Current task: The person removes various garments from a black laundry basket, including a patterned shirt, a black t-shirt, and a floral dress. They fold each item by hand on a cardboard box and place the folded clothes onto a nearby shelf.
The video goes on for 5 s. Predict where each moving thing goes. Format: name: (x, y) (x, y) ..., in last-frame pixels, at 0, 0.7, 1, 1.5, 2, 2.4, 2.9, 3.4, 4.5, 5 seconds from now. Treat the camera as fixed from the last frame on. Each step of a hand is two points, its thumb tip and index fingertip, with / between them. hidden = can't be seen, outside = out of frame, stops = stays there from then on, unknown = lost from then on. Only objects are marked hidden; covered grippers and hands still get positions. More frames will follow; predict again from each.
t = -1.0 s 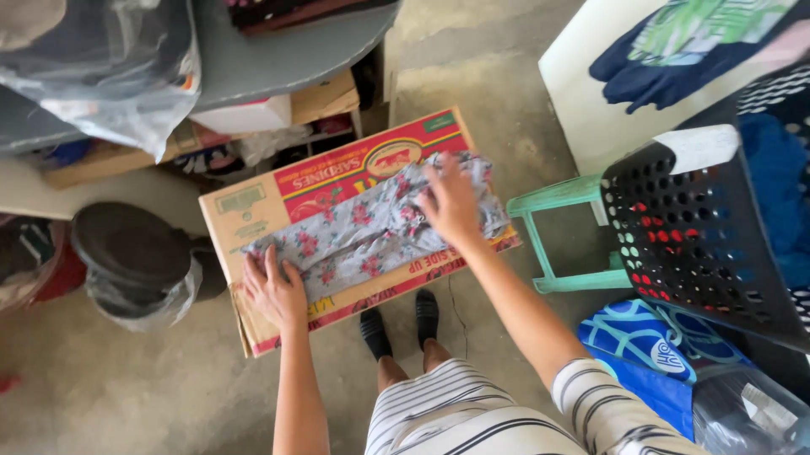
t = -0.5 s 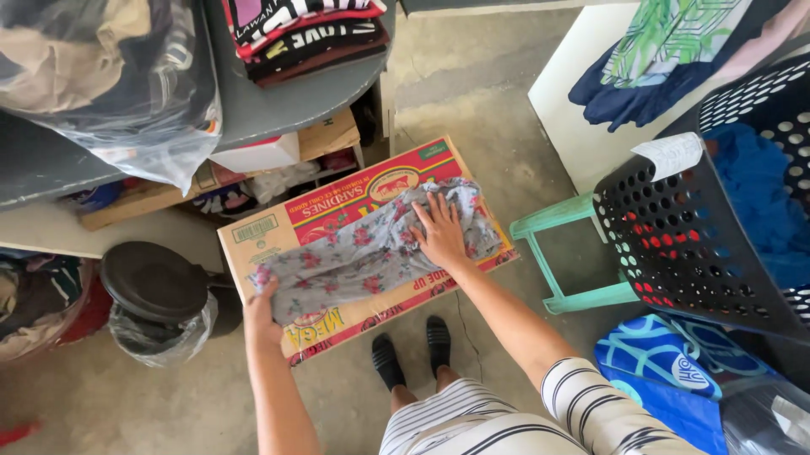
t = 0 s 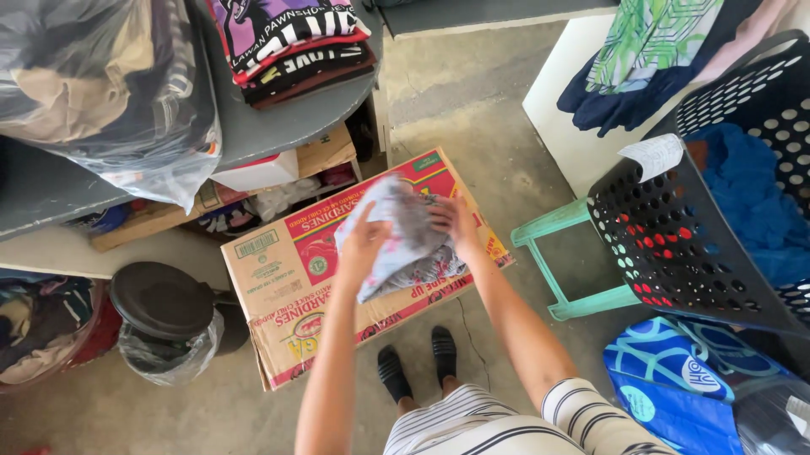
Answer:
gray floral dress: (397, 238) (401, 243) (400, 245) (387, 204) (399, 226) (399, 241) (412, 234) (483, 61) outside outside
left hand: (390, 232)/(373, 200) (379, 251)/(357, 230) (378, 256)/(361, 256) (393, 236)/(417, 218) (385, 240)/(353, 224) (385, 232)/(374, 235) (392, 213)/(381, 209) (407, 45)/(447, 44) outside outside
right hand: (460, 191)/(434, 197) (435, 236)/(447, 222) (437, 241)/(438, 223) (416, 169)/(388, 182) (406, 216)/(425, 218) (410, 221)/(420, 226) (426, 212)/(429, 215) (509, 55)/(498, 65) outside outside

